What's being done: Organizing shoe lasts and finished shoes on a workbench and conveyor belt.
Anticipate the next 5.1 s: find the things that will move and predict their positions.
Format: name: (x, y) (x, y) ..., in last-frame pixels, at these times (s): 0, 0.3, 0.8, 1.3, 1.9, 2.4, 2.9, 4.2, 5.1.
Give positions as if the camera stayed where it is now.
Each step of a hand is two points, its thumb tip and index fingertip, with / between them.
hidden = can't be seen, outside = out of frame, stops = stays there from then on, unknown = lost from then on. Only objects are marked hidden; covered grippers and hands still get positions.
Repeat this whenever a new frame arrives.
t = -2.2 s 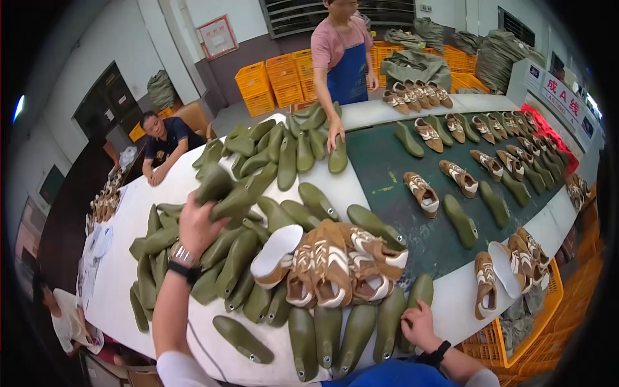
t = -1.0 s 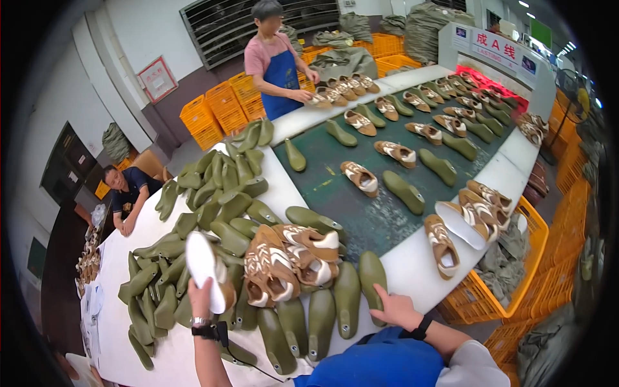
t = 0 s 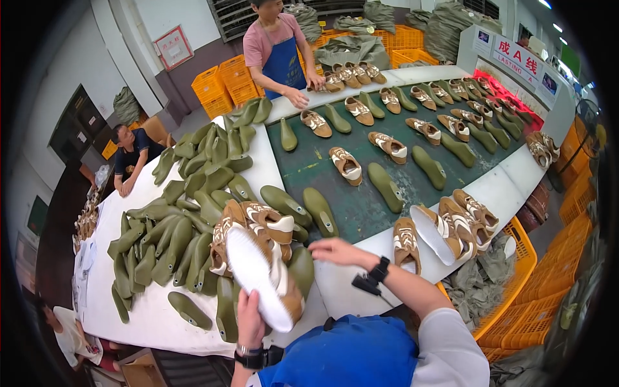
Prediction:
brown sneaker with white stripes: (263, 278) (324, 253) (328, 273) (313, 272) (325, 255) (327, 267) (328, 265) (360, 278) (387, 293)
left hand: (254, 292)/(256, 280) (310, 263)/(316, 252) (331, 277)/(334, 264) (307, 272)/(309, 255) (320, 280)/(323, 267) (319, 288)/(326, 284) (315, 284)/(312, 268) (314, 307)/(310, 289) (337, 371)/(332, 361)
right hand: (315, 257)/(310, 246) (345, 304)/(349, 298) (339, 324)/(340, 315) (332, 286)/(326, 262) (340, 275)/(339, 265) (338, 280)/(332, 266) (329, 285)/(316, 270) (364, 284)/(359, 280) (390, 291)/(391, 287)

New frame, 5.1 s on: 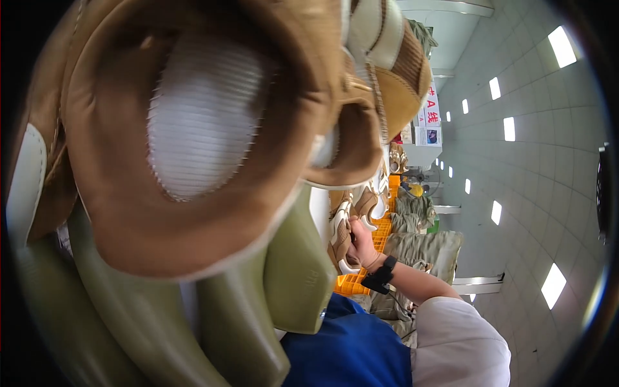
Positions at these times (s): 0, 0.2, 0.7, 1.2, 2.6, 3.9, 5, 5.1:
brown sneaker with white stripes: (340, 237) (340, 234) (340, 227) (340, 220) hidden (344, 217) stops
bunch of brown sneakers: (213, 126) (213, 126) (213, 126) (213, 126) (130, 56) (326, 191) (355, 197) (355, 197)
left hand: (235, 337)/(211, 321) (237, 330)/(214, 315) (247, 335)/(228, 323) (208, 333)/(183, 322) unknown
right hand: (340, 235)/(346, 230) (342, 234)/(346, 230) (339, 234)/(344, 229) (327, 236)/(328, 229) (323, 14)/(258, 17) (366, 214)/(366, 188) (384, 219)/(389, 208) (388, 217)/(393, 205)

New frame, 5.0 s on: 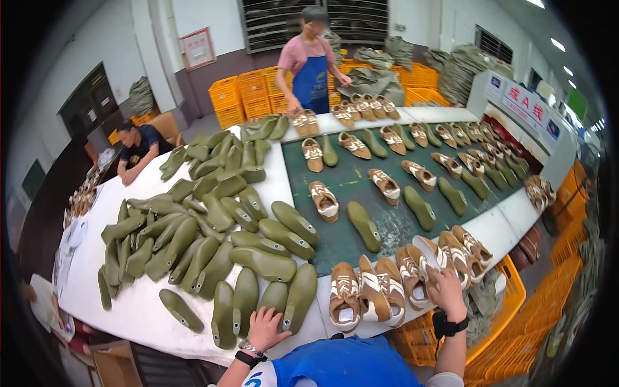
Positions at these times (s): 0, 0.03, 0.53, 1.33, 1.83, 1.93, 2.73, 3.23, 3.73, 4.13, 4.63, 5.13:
green shoe last: (294, 223) (294, 223) (294, 223) (294, 223) (294, 223) (294, 223) (302, 219) (314, 231) (324, 225) (320, 223) (321, 229) (321, 229)
left hand: (289, 331)/(280, 312) (290, 333)/(281, 313) (239, 319)/(225, 304) (222, 266)/(211, 257) (184, 326)/(170, 327) (183, 327)/(171, 328) (184, 333)/(174, 334) unknown
right hand: (431, 290)/(432, 278) (426, 287)/(428, 275) (307, 324)/(292, 311) (254, 320)/(254, 309) (262, 324)/(261, 312) (261, 319)/(261, 308) (317, 235)/(323, 224) (327, 248)/(330, 241) (337, 242)/(337, 231) (338, 240)/(332, 222) (294, 250)/(294, 231) (302, 236)/(299, 236)

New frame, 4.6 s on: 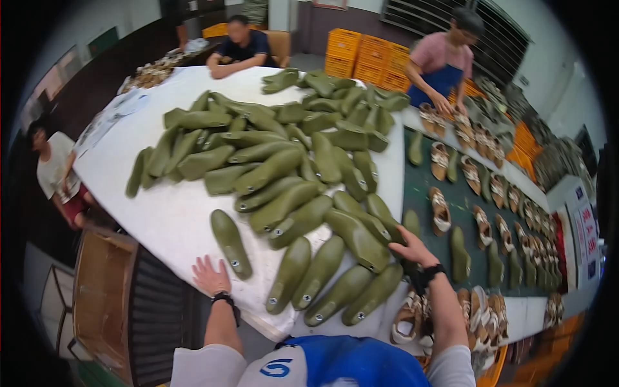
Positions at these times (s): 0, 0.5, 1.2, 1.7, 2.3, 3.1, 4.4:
brown sneaker with white stripes: (408, 317) (408, 317) (408, 317) (411, 307) (414, 296) (404, 296) (538, 329)
green shoe last: (385, 219) (389, 225) (323, 235) stops
right hand: (391, 246)/(398, 227) (405, 238)/(402, 235) (342, 254)/(338, 246) (391, 341)/(395, 333) (436, 319)/(430, 315) (403, 324)/(407, 316) unknown

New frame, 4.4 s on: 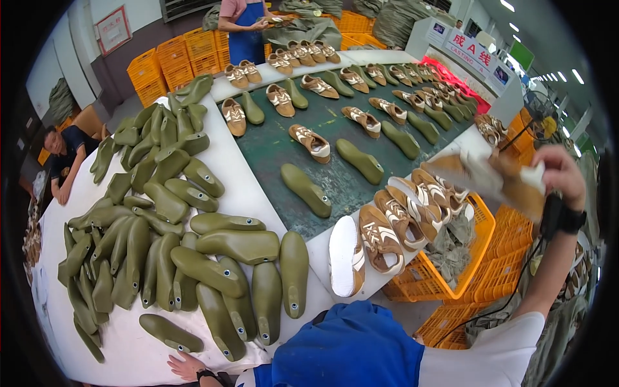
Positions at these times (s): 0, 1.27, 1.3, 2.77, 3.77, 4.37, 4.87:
pair of brown sneakers: hidden hidden hidden (162, 158) (162, 158) (166, 218) (174, 223)
left hand: (178, 351)/(169, 357) (184, 348)/(174, 354) (183, 346)/(174, 352) (202, 318)/(201, 311) (134, 307)/(119, 297) (195, 185)/(175, 172) (186, 203)/(176, 175)
right hand: (543, 180)/(535, 160) (288, 202)/(278, 195) (294, 210)/(283, 204) (280, 277)/(279, 266) (299, 275)/(298, 265) (293, 280)/(294, 270) (288, 282)/(289, 272)

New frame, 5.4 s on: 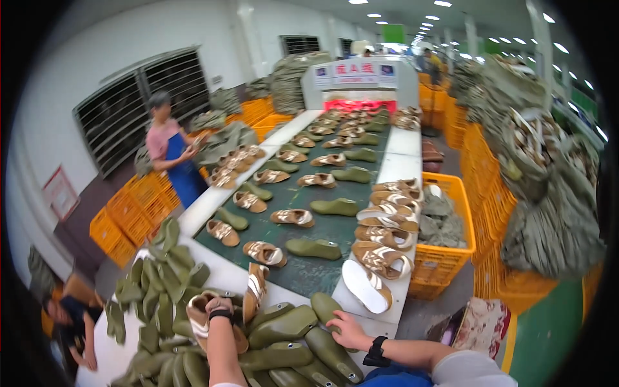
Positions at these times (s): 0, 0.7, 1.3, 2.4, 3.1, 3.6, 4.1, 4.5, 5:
pair of brown sneakers: (213, 322) (204, 329) hidden (345, 327) (387, 256) (376, 267) (379, 268) (379, 267) (379, 248)
brown sneaker with white stripes: (254, 291) (254, 291) (264, 295) (427, 223) (389, 220) stops
left hand: (230, 309)/(231, 302) (196, 336)/(190, 319) outside (326, 346)/(279, 329) (380, 277)/(385, 274) (390, 295)/(388, 292) (381, 305)/(358, 298) (388, 304)/(358, 292) (345, 371)/(322, 367)
right hand: (337, 331)/(332, 324) (324, 318)/(319, 304) (285, 291)/(290, 280) (451, 228)/(440, 227) (406, 234)/(404, 232) (387, 252)/(383, 247) (407, 268)/(405, 262) (404, 268)/(398, 262) (333, 319)/(312, 316)

